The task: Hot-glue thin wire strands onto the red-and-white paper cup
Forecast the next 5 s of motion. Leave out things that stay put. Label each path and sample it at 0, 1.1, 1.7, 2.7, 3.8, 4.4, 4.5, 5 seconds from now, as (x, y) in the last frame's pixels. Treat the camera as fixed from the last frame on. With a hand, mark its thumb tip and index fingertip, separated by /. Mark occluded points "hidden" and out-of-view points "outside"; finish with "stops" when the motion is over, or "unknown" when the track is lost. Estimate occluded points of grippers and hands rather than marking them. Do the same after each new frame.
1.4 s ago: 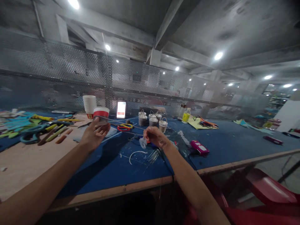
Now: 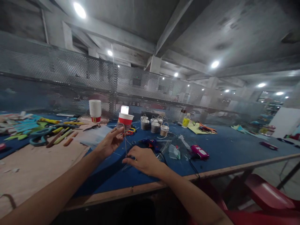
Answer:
red-and-white paper cup: (125, 122) (131, 127) (133, 127) (135, 129) stops
thin wire strand: (126, 144) (134, 133) (136, 134) stops
left hand: (125, 128)/(123, 127) (130, 132)/(128, 130) (132, 133)/(133, 131) (131, 132)/(135, 132) (133, 134)/(133, 131) (133, 134)/(135, 133) stops
right hand: (123, 161)/(126, 159) (135, 133)/(135, 135) (137, 132)/(138, 135) (138, 132)/(138, 135) (139, 132)/(139, 136) (140, 133)/(140, 137) (140, 133)/(140, 136) (140, 132)/(139, 134)

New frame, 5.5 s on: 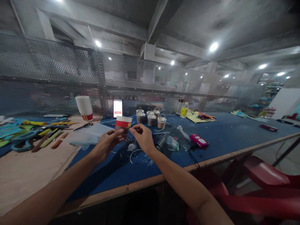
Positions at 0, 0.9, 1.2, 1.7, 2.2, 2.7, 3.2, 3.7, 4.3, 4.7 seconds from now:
left hand: (125, 131)/(123, 131) (126, 133)/(126, 129) (124, 130)/(127, 130) (127, 132)/(126, 129) (125, 131)/(126, 129) (124, 132)/(127, 130) (123, 130)/(130, 129) (126, 132)/(128, 132) stops

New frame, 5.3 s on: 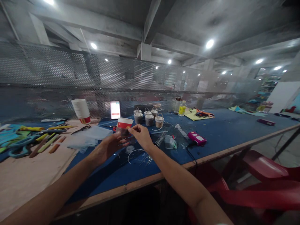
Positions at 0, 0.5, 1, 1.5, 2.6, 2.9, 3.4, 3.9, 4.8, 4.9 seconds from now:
left hand: (123, 133)/(128, 131) (124, 135)/(125, 134) (121, 134)/(125, 132) (123, 132)/(127, 132) (121, 133)/(124, 132) (119, 130)/(124, 128) stops

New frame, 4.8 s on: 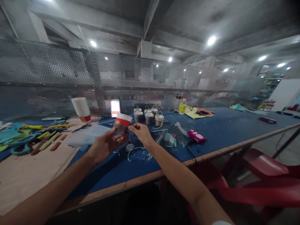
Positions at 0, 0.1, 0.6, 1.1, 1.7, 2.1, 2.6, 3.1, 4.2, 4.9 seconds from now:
red-and-white paper cup: (122, 123) (123, 123) (120, 122) (117, 121) (112, 120) (107, 119) (112, 120) (113, 120) (117, 122) (117, 121)
blue hot glue gun: hidden hidden hidden (146, 135) (146, 135) (144, 136) (142, 138) (146, 128) (139, 122) (135, 129)
thin wire strand: (127, 129) (127, 129) (123, 130) (118, 134) (115, 137) (116, 136) (119, 137) (120, 138) (124, 137) (124, 137)
left hand: (118, 129)/(125, 126) (117, 128)/(125, 127) (116, 129)/(120, 126) (116, 130)/(116, 127) (116, 129)/(102, 124) (113, 128)/(98, 121) (116, 130)/(102, 121) (117, 129)/(107, 124) (119, 132)/(113, 126) (119, 131)/(113, 126)
right hand: (127, 126)/(130, 130) (128, 125)/(129, 130) (124, 130)/(124, 133) (118, 138)/(122, 144) (113, 149)/(116, 151) (123, 144)/(124, 137) (146, 137)/(152, 137) (147, 129)/(151, 135) (134, 128)/(134, 128) (132, 136)/(136, 135)

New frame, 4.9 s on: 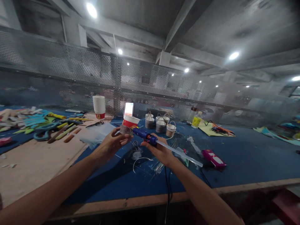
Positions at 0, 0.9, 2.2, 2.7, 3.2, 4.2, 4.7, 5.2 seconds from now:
left hand: (129, 136)/(125, 129) (130, 136)/(125, 130) (127, 133)/(127, 129) (126, 133)/(128, 129) (124, 132)/(128, 127) (123, 132)/(127, 127) (122, 130)/(127, 128) (120, 129)/(127, 127)
right hand: (143, 144)/(146, 144) (143, 144)/(148, 144) (145, 141)/(150, 143) (146, 141)/(152, 143) stops

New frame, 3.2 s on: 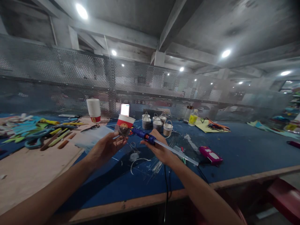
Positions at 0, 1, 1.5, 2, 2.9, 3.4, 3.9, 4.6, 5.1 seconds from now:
blue hot glue gun: (145, 136) (145, 136) (145, 136) (144, 136) (156, 130) (155, 135) (154, 136) (154, 140) (160, 143)
thin wire strand: (132, 145) (132, 145) (132, 145) (131, 145) (130, 145) (130, 145) (130, 146) (131, 146) (130, 139)
left hand: (120, 134)/(124, 129) (118, 134)/(123, 129) (117, 133)/(122, 130) (116, 132)/(122, 129) (118, 133)/(120, 129) (121, 135)/(123, 133) (123, 135)/(121, 136) (125, 136)/(122, 133) (126, 136)/(121, 131)
right hand: (142, 142)/(149, 143) (142, 142)/(149, 143) (142, 142)/(149, 144) (142, 141)/(150, 144) (151, 131)/(153, 138) (150, 136)/(157, 142) (153, 137)/(160, 144) (155, 137)/(162, 137) (126, 144)/(128, 143)

